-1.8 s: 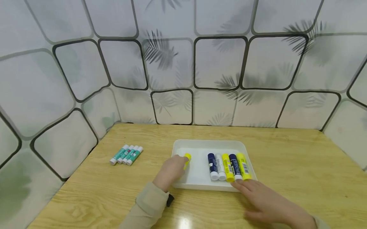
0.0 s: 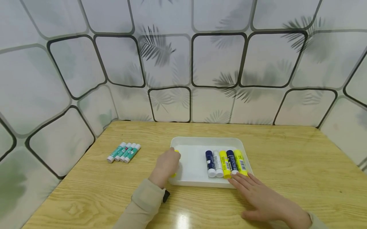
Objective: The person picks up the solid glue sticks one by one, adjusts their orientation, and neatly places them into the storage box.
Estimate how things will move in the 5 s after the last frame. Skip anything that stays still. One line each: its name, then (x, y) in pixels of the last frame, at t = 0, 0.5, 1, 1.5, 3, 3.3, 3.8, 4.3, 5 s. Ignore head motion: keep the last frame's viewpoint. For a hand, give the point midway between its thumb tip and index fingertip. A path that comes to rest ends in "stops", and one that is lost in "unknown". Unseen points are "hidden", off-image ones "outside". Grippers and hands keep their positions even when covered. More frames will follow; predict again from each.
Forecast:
left hand: (176, 162) (176, 162) (175, 163) (177, 161) (176, 161) (176, 161) (176, 160) (177, 159) (161, 147)

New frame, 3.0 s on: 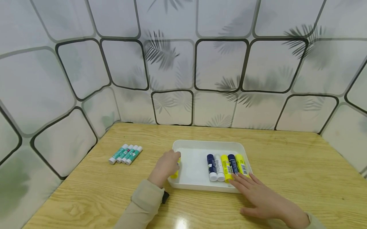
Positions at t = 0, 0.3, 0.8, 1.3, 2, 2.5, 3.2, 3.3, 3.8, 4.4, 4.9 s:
green and white glue stick: (134, 155) (134, 155) (134, 155) (134, 155) (134, 155) (134, 155) (134, 155) (134, 155) (138, 156) (142, 157) (144, 156)
left hand: (178, 163) (178, 163) (178, 163) (178, 161) (163, 149) (145, 149) (137, 154) (137, 154) (139, 155) (140, 159) (143, 158)

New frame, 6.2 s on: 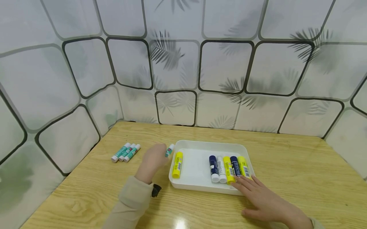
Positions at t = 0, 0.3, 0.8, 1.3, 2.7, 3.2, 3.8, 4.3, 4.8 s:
green and white glue stick: (167, 153) (168, 155) (171, 156) (174, 157) (180, 160) (182, 162) (183, 165) (184, 166) (184, 170)
left hand: (165, 157) (166, 158) (170, 159) (172, 161) (179, 162) (181, 163) (182, 164) (183, 166) (184, 167)

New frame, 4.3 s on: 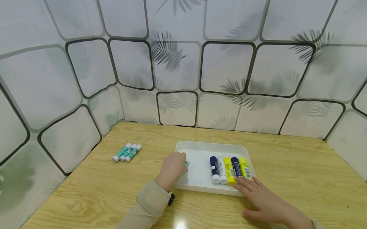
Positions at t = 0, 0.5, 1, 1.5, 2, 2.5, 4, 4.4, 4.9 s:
left hand: (184, 167) (185, 168) (185, 168) (185, 168) (179, 158) (165, 152) (137, 156) stops

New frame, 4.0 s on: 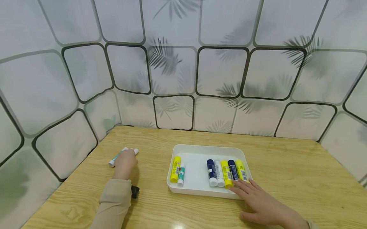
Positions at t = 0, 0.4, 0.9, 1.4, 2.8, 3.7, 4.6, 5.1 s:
green and white glue stick: (130, 157) (130, 157) (131, 157) (134, 158) (138, 162) (138, 162) (142, 157) (145, 154)
left hand: (134, 159) (134, 159) (133, 160) (134, 158) (135, 161) (137, 162) (143, 158) (145, 158)

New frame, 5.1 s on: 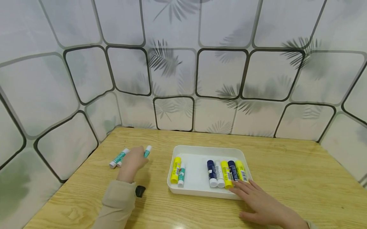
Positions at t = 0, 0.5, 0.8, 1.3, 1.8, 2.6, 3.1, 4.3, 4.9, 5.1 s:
green and white glue stick: (146, 155) (148, 154) (149, 154) (152, 153) (157, 153) (167, 156) (174, 157) (188, 168) (188, 173) (188, 173)
left hand: (145, 159) (148, 158) (149, 159) (151, 158) (156, 158) (166, 160) (172, 162) (186, 171) stops

